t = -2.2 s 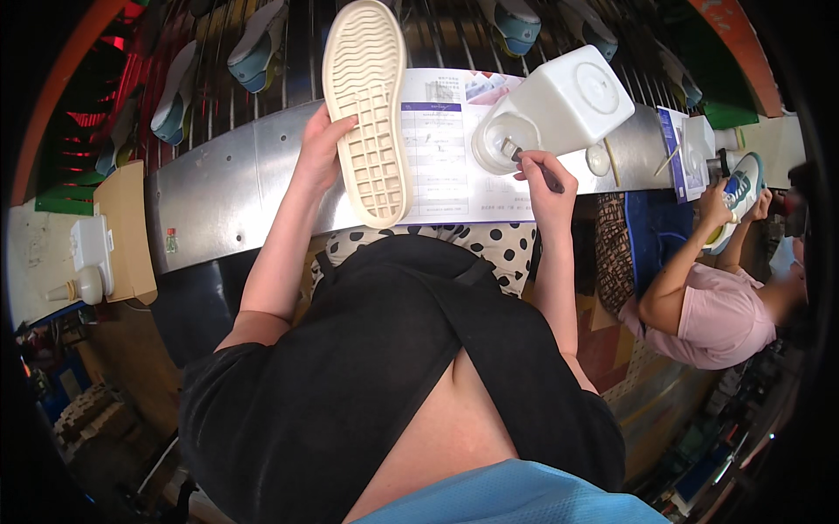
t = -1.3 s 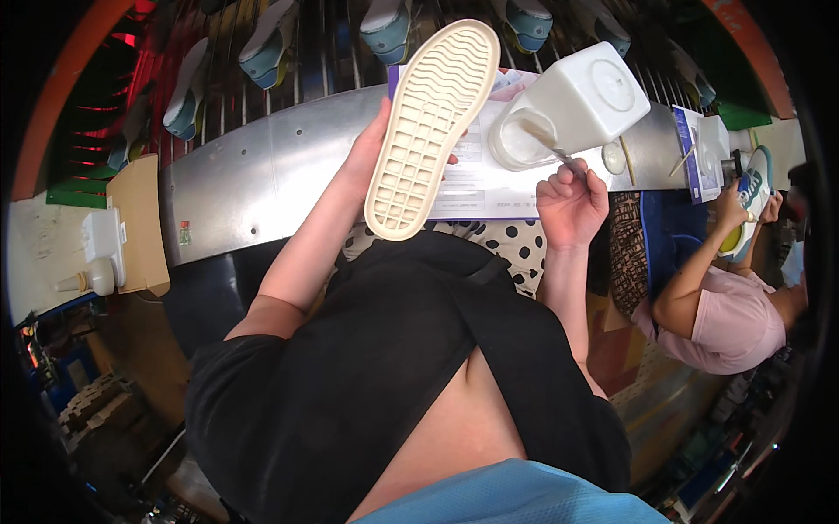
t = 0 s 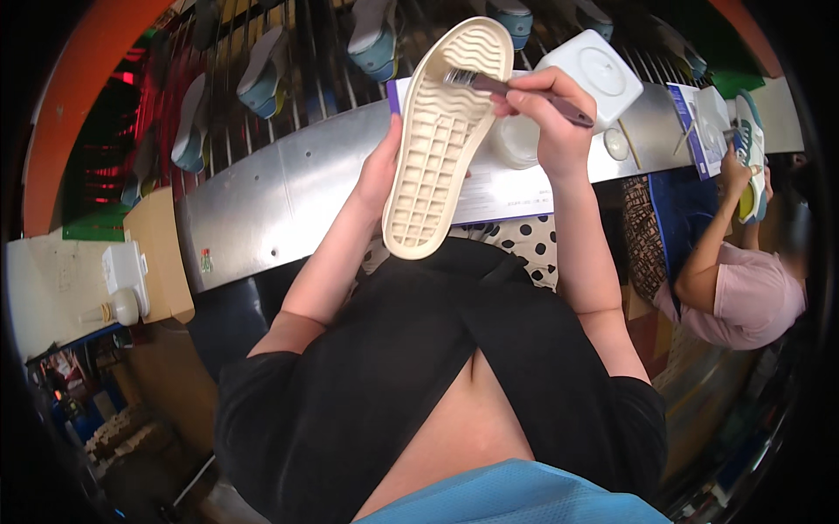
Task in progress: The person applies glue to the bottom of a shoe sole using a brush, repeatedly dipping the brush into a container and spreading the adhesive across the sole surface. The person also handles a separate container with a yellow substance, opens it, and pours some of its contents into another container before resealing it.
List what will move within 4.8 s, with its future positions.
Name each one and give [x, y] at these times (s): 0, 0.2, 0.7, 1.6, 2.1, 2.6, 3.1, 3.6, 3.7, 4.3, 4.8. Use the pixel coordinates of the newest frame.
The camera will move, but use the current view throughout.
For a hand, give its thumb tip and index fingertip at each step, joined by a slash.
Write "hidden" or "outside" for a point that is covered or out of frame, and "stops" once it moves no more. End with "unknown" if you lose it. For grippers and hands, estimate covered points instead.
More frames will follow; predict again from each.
glue brush with dark handle: [514, 93] [454, 176] [506, 91] [479, 95] [441, 161] [423, 204] [436, 218] [539, 93] [577, 71] [577, 47] [573, 51]
cream rubber shoe sole: [443, 136] [421, 118] [431, 143] [435, 144] [408, 126] [390, 111] [422, 119] [386, 155] [367, 154] hidden hidden
left hand: [389, 114]/[453, 123] [366, 91]/[429, 92] [382, 112]/[443, 121] [385, 115]/[448, 121] [352, 102]/[418, 98] [332, 77]/[394, 68] [376, 77]/[419, 83] [308, 135]/[367, 120] [288, 184]/[336, 130] unknown
right hand: [512, 94]/[514, 87] [460, 189]/[459, 181] [511, 106]/[501, 96] [479, 117]/[474, 107] [445, 183]/[438, 176] [449, 222]/[435, 221] [465, 227]/[447, 232] [560, 108]/[559, 98] [599, 87]/[597, 78] [594, 60]/[595, 53] [585, 59]/[585, 54]

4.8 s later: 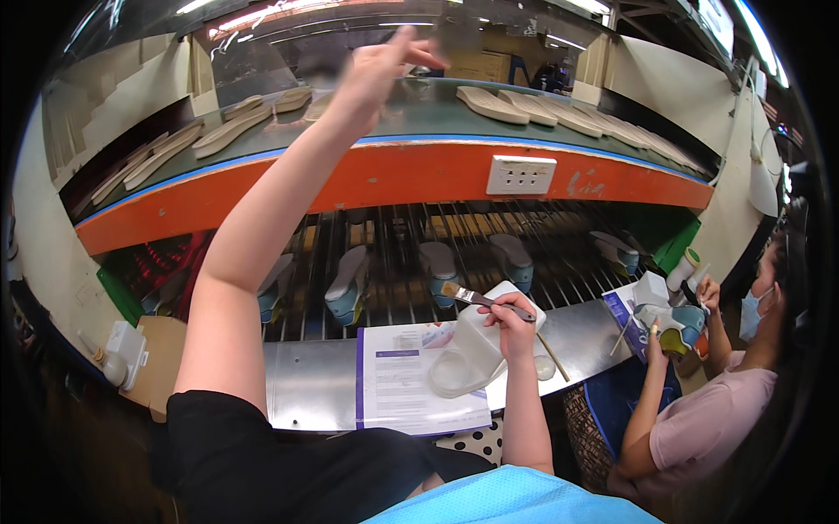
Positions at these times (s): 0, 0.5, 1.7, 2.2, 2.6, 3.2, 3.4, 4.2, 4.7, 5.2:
glue brush with dark handle: [488, 303] [488, 301] [476, 372] [476, 384] [489, 382] [425, 357] [454, 324] [392, 417] [382, 364] [358, 404]
cream rubber shoe sole: [492, 105] [478, 97] [389, 296] [375, 366] [387, 373] [396, 374] [397, 376] [378, 351] [384, 357] [377, 346]
left hand: [417, 42]/[436, 51] [518, 133]/[508, 116] [332, 313]/[380, 292] [342, 343]/[384, 347] [358, 350]/[394, 351] [364, 352]/[402, 356] [364, 352]/[404, 357] [349, 329]/[386, 327] [351, 336]/[391, 332] [341, 327]/[384, 325]
right hand: [496, 307]/[497, 303] [495, 305]/[495, 300] [474, 376]/[477, 371] [470, 387]/[472, 381] [504, 391]/[499, 387] [430, 364]/[433, 359] [453, 332]/[455, 328] [401, 417]/[398, 414] [390, 379]/[384, 372] [370, 414]/[364, 408]

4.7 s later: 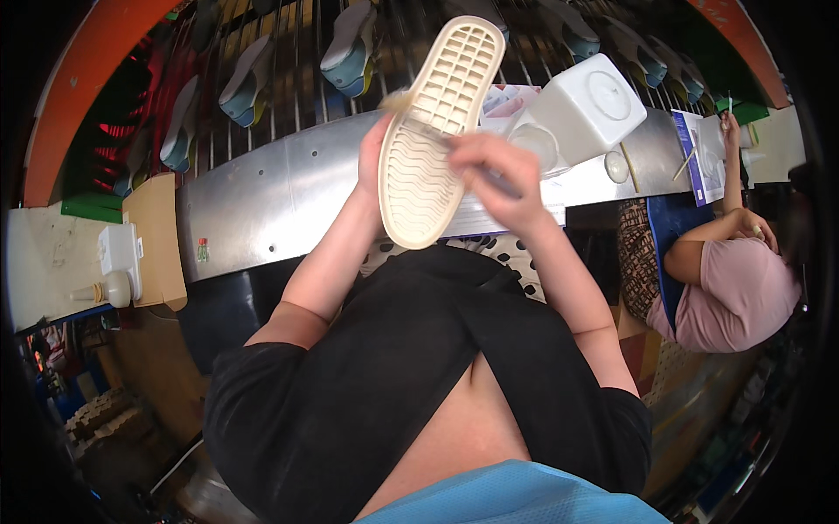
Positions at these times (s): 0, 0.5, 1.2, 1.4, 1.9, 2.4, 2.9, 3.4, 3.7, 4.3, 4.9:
glue brush with dark handle: [452, 145] [420, 209] [452, 176] [506, 127] [549, 161] [561, 171] [550, 155] [496, 169] [534, 120] [548, 111] [444, 182]
cream rubber shoe sole: [439, 131] [426, 116] [431, 117] [427, 124] [375, 121] [414, 135] [431, 147] [449, 150] [456, 158] [450, 146] [410, 112]
left hand: [394, 106]/[452, 96] [375, 96]/[439, 87] [381, 89]/[441, 89] [384, 96]/[444, 100] [348, 154]/[368, 106] [382, 113]/[429, 120] [404, 125]/[447, 138] [412, 122]/[466, 132] [409, 135]/[464, 150] [409, 137]/[456, 147] [368, 88]/[423, 85]
right hand: [465, 166]/[458, 158] [438, 221]/[430, 215] [462, 185]/[459, 179] [517, 140]/[517, 131] [543, 162]/[543, 158] [554, 180]/[558, 170] [583, 175]/[581, 165] [506, 179]/[510, 169] [542, 130]/[544, 121] [541, 103]/[549, 106] [447, 187]/[452, 182]

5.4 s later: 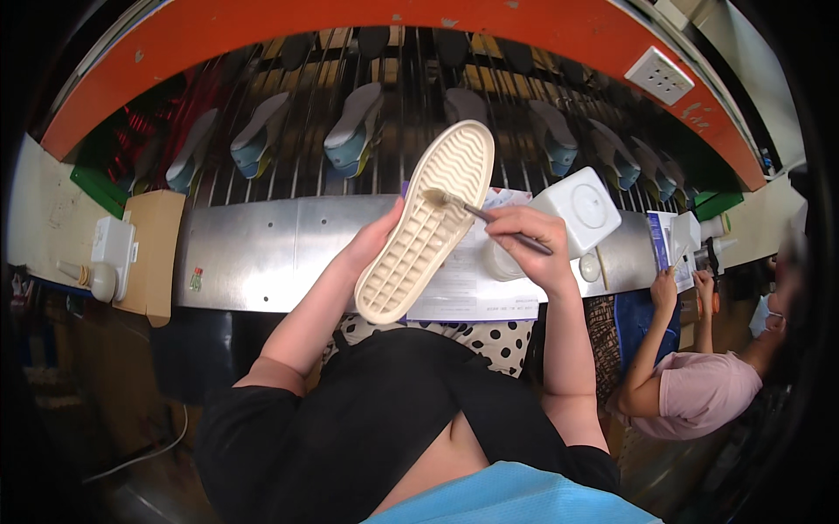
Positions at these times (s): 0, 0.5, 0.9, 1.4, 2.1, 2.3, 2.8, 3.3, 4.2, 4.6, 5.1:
glue brush with dark handle: [488, 217] [530, 201] [515, 196] [464, 230] [445, 251] [418, 296] [421, 296] [564, 207] [553, 195] stops
cream rubber shoe sole: [427, 223] [431, 232] [439, 231] [432, 228] [412, 196] [400, 194] [418, 200] [364, 159] outside stops
left hand: [398, 199]/[440, 212] [405, 209]/[447, 224] [414, 210]/[456, 225] [407, 205]/[450, 217] [379, 175]/[428, 176] [365, 168]/[420, 170] [382, 170]/[424, 178] [306, 159]/[353, 146] outside outside outside
right hand: [497, 236]/[491, 228] [528, 208]/[524, 201] [508, 209]/[508, 204] [473, 240]/[473, 234] [447, 275]/[444, 270] [436, 306]/[430, 302] [446, 313]/[433, 312] [585, 222]/[585, 216] [565, 201]/[566, 198] stops

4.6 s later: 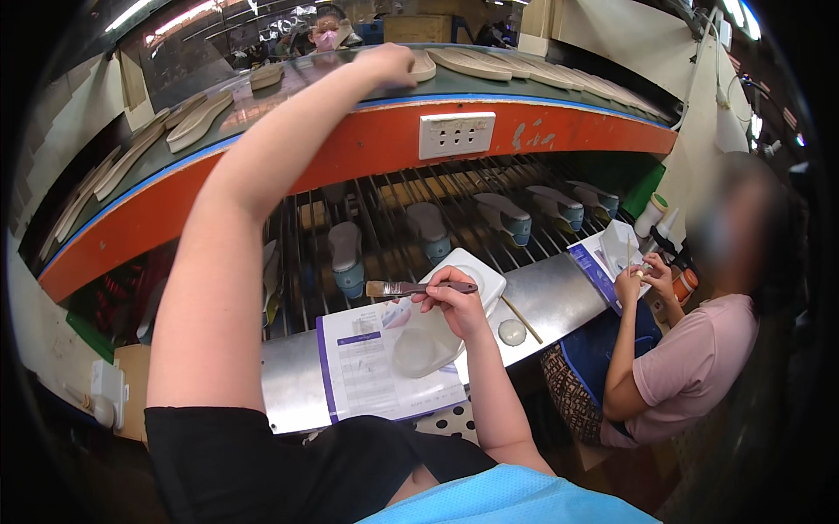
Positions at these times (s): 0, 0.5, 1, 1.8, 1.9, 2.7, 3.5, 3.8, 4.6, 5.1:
glue brush with dark handle: [421, 288] [419, 290] [423, 323] [442, 359] [445, 360] [386, 351] [352, 389] [376, 350] [329, 390] [332, 413]
cream rubber shoe sole: [417, 64] [230, 138] [282, 218] [345, 352] [346, 353] [357, 361] [344, 344] [339, 342] [332, 332] [305, 333]
left hand: [408, 85]/[402, 73] [135, 175]/[144, 167] [247, 267]/[310, 212] [314, 341]/[354, 339] [317, 342]/[355, 340] [329, 350]/[369, 350] [317, 330]/[355, 327] [312, 329]/[353, 323] [299, 322]/[342, 307] [273, 308]/[325, 293]
right hand: [433, 288]/[433, 286] [431, 290]/[433, 287] [423, 330]/[428, 320] [444, 367]/[444, 361] [448, 368]/[449, 362] [394, 355]/[397, 349] [353, 392]/[355, 390] [380, 362]/[376, 358] [343, 396]/[336, 391] [341, 421]/[335, 418]

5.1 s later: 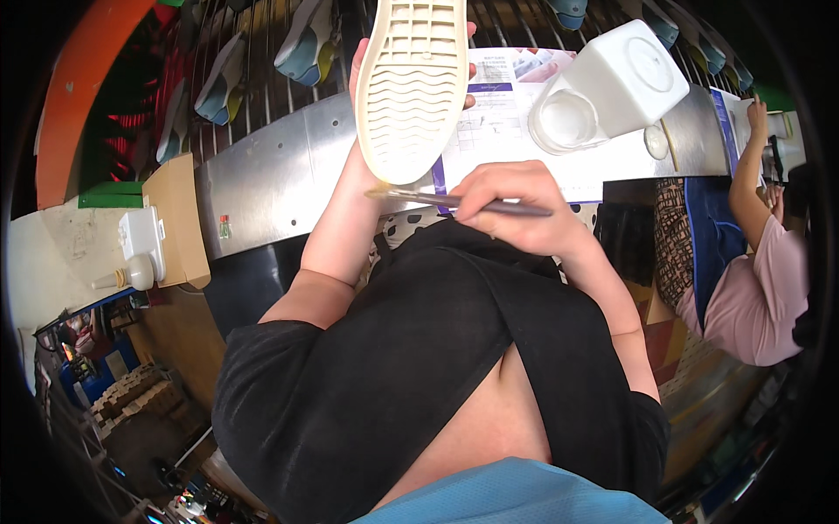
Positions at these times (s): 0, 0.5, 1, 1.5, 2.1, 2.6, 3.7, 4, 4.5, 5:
glue brush with dark handle: [459, 202] [566, 96] [591, 135] [607, 145] [543, 116] [602, 68] [525, 86] [578, 55] [610, 40] [511, 80]
cream rubber shoe sole: [414, 72] [432, 80] [400, 78] [463, 98] [491, 116] [495, 118] [459, 100] [473, 120] [475, 111] [476, 104]
left hand: [359, 36]/[451, 14] [391, 65]/[448, 60] [367, 103]/[396, 57] [418, 73]/[476, 81] [441, 84]/[500, 99] [439, 99]/[500, 115] [407, 72]/[472, 80] [425, 88]/[490, 103] [428, 81]/[493, 93] [424, 75]/[488, 83]
right hand: [471, 217]/[466, 211] [576, 115]/[578, 106] [590, 138]/[589, 134] [629, 159]/[616, 154] [551, 129]/[559, 120] [601, 74]/[608, 79] [541, 110]/[530, 102] [577, 68]/[569, 58] [607, 65]/[605, 57] [520, 106]/[519, 98]

